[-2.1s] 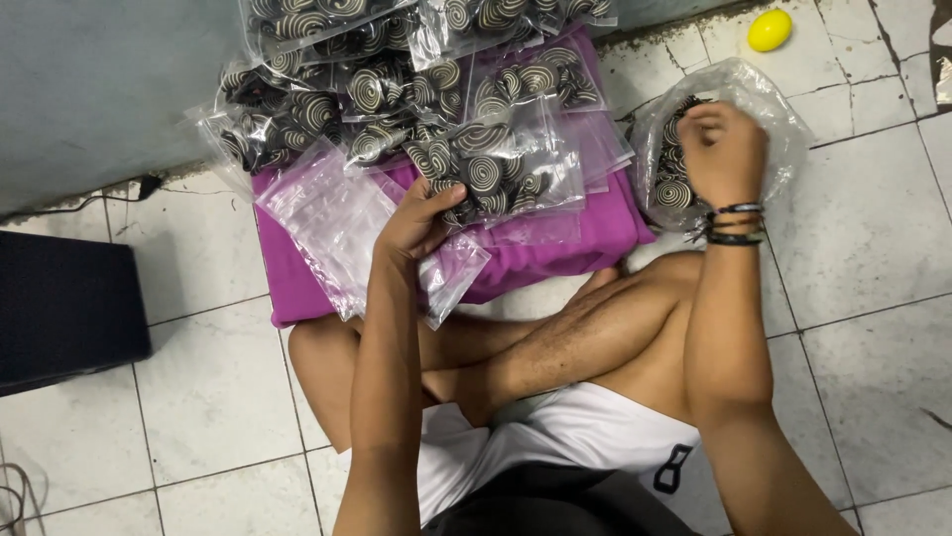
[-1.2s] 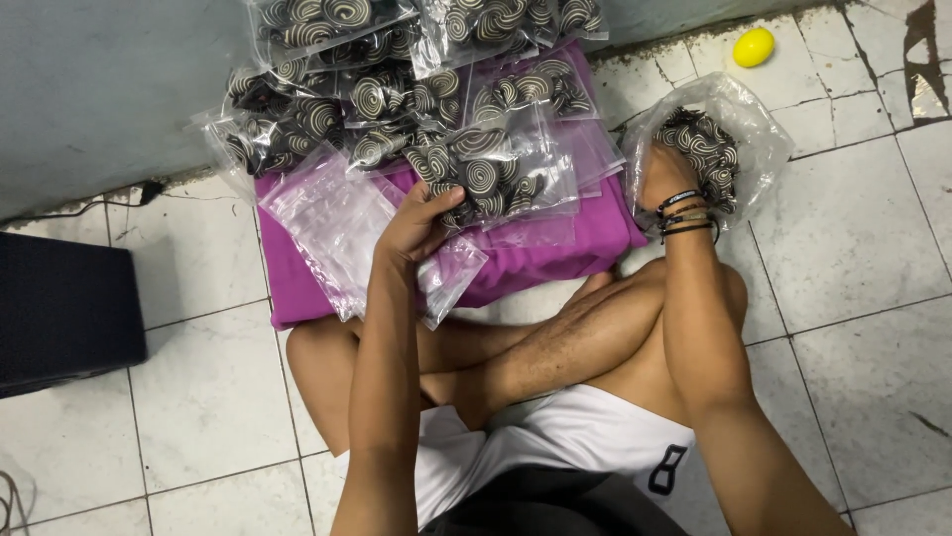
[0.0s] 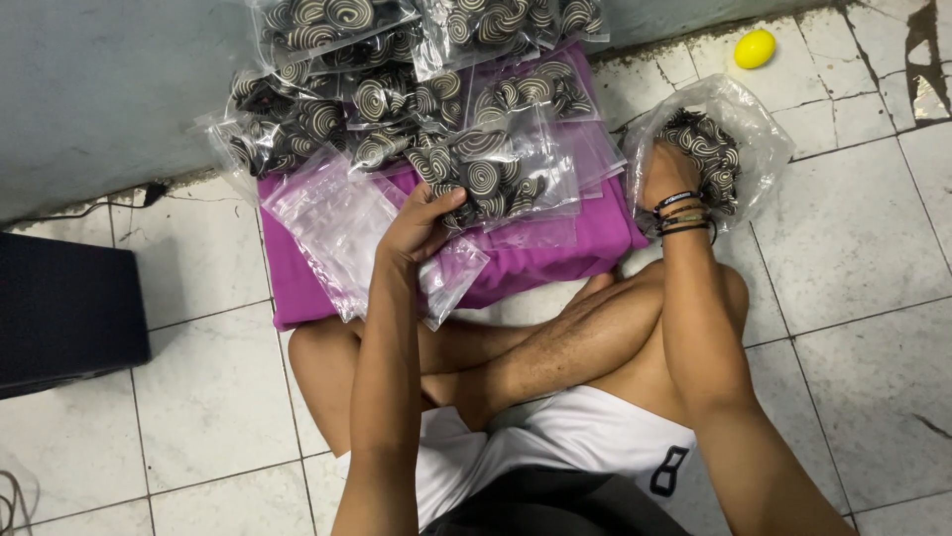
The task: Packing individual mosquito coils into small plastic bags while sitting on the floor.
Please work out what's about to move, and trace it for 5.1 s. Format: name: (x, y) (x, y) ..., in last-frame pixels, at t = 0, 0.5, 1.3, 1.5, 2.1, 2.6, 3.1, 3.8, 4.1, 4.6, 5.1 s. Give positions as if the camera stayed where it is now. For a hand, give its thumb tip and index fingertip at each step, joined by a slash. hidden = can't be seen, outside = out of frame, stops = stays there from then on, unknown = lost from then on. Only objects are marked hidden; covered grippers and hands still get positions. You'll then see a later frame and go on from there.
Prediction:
black and cream spiral coil: hidden hidden hidden hidden hidden hidden (683, 132) (601, 137) (561, 138) (516, 127) hidden
right hand: (638, 166)/(646, 170) (631, 169)/(631, 167) (631, 171)/(639, 178) (644, 168)/(650, 180) (651, 164)/(651, 161) (661, 161)/(658, 152) (680, 138)/(680, 127) (610, 134)/(615, 108) (557, 140)/(564, 115) (535, 144)/(530, 111) (532, 170)/(537, 136)

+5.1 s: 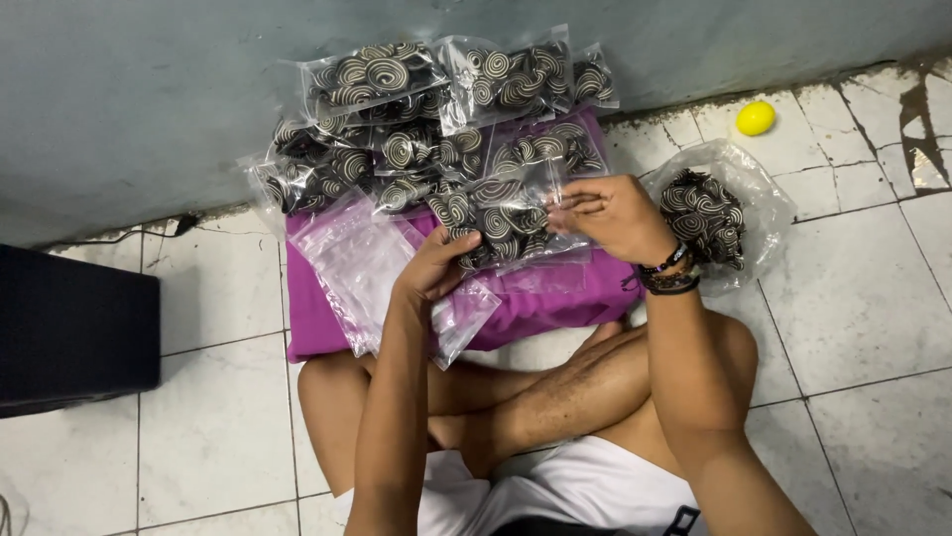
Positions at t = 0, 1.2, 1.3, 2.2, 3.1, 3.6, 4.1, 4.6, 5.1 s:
right hand: (551, 223)/(556, 193) (537, 223)/(540, 194) (535, 225)/(539, 197) (698, 166)/(705, 166) (638, 216)/(646, 219) (639, 213)/(645, 218) (636, 215)/(641, 217) (640, 214)/(645, 219) (643, 225)/(645, 214)

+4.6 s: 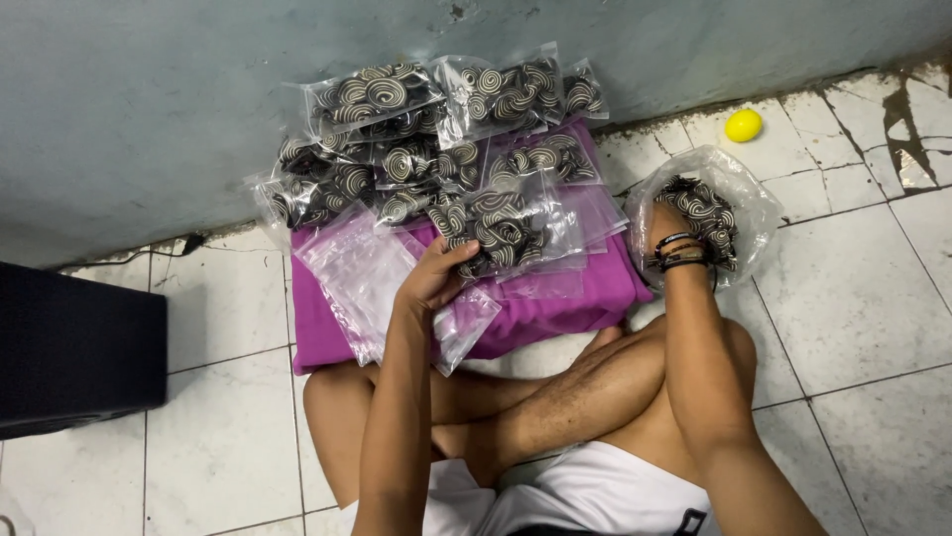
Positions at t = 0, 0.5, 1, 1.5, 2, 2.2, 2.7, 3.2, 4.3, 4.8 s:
left hand: (475, 246)/(480, 230) (476, 248)/(481, 231) (474, 248)/(480, 230) (465, 250)/(472, 237) (475, 243)/(481, 231) (467, 252)/(474, 240) (465, 258)/(472, 248) (470, 254)/(476, 245) (467, 250)/(475, 239) (467, 248)/(476, 236)
right hand: (632, 223)/(637, 228) (635, 233)/(636, 223) (651, 235)/(650, 231) (671, 219)/(668, 213) (655, 233)/(658, 230) (650, 239)/(658, 236) (651, 227)/(662, 232) (654, 228)/(655, 220) (558, 217)/(564, 193) (548, 209)/(548, 184)

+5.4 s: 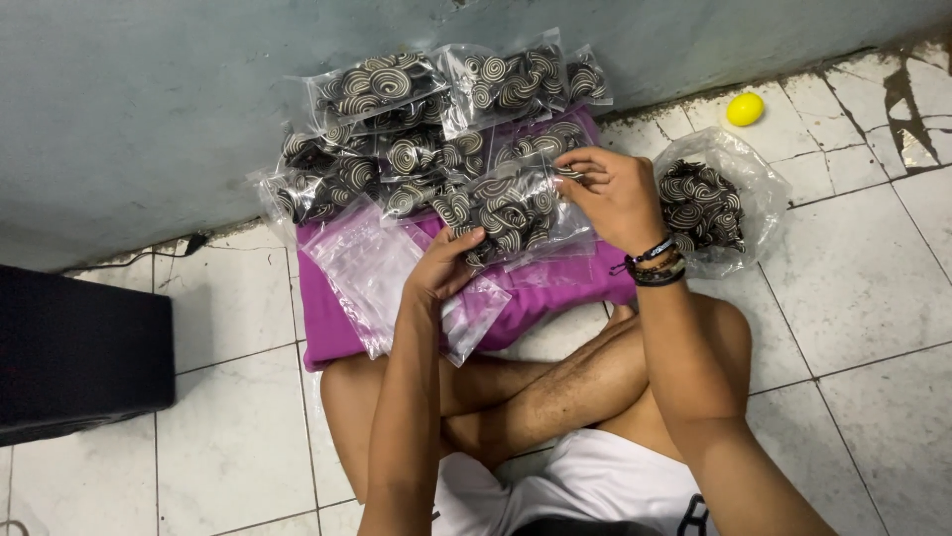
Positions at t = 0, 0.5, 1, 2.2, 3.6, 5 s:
left hand: (479, 234)/(484, 220) (475, 245)/(479, 230) (485, 237)/(490, 222) (472, 253)/(477, 236) (481, 257)/(481, 230) (483, 248)/(484, 226)
right hand: (560, 185)/(557, 160) (548, 193)/(541, 171) (532, 206)/(534, 187) (551, 200)/(532, 190) (554, 216)/(551, 198) (542, 229)/(552, 216)

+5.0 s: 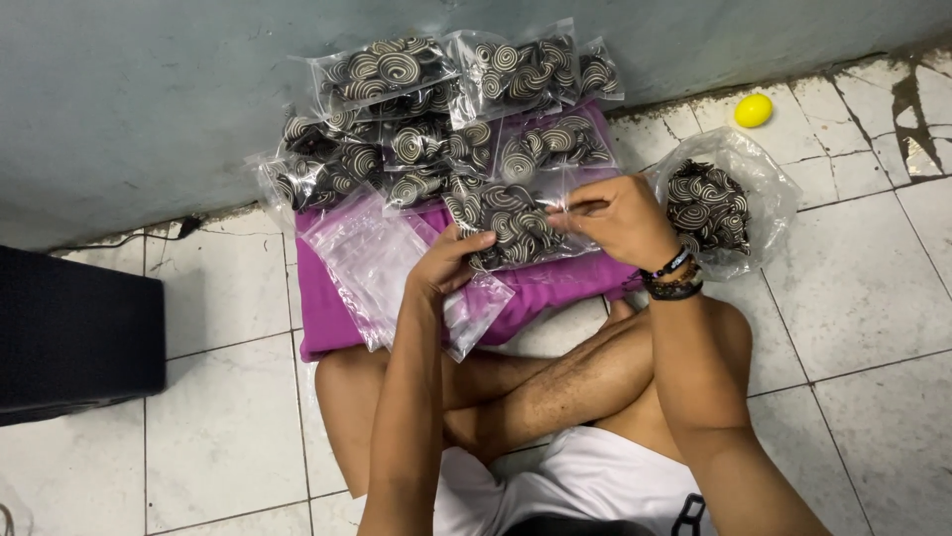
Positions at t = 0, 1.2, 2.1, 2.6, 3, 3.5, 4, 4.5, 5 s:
black and cream spiral coil: hidden hidden hidden hidden hidden hidden (693, 179) (681, 168) (571, 195)
right hand: (552, 227)/(562, 213) (541, 233)/(539, 223) (662, 209)/(659, 211) (657, 208)/(661, 211) (661, 204)/(664, 211) (665, 205)/(669, 195) (682, 189)/(690, 178) (675, 176)/(680, 165) (566, 207)/(576, 185)

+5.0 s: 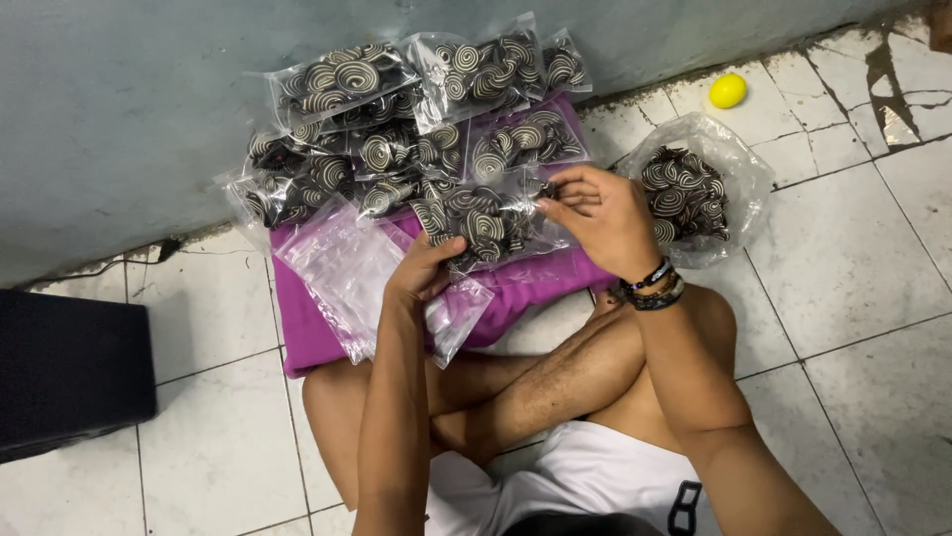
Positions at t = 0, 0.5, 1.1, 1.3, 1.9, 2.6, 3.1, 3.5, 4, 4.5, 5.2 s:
left hand: (460, 242)/(462, 237) (458, 251)/(456, 226) (465, 241)/(463, 215) stops
right hand: (538, 206)/(548, 183) (535, 207)/(526, 197) (671, 153)/(669, 148) (648, 195)/(642, 188) (626, 196)/(632, 197) (623, 199)/(626, 201) (621, 203)/(623, 205) (626, 203)/(630, 204) (633, 203)/(638, 204) (641, 200)/(646, 200) (632, 199)/(638, 203)

